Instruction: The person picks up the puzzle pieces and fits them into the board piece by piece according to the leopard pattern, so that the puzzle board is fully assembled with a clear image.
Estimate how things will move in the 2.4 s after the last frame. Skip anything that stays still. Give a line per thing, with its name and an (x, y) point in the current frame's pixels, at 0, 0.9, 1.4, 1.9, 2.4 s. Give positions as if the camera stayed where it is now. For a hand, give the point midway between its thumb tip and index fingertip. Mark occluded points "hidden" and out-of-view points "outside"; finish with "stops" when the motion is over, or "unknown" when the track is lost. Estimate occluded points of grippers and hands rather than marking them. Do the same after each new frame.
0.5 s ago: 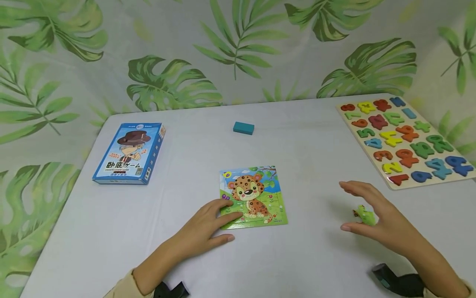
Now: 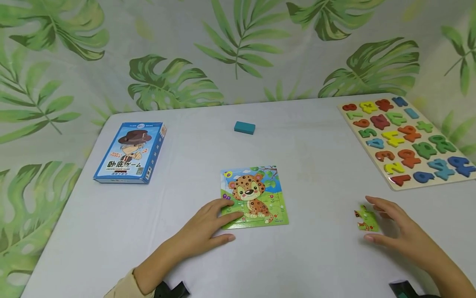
green jigsaw puzzle piece: (367, 219) (364, 217) (305, 208) (274, 210) (274, 211)
left hand: (243, 224) (242, 224) (245, 223) (259, 225) (269, 228)
right hand: (364, 213) (361, 213) (304, 206) (273, 206) (273, 208)

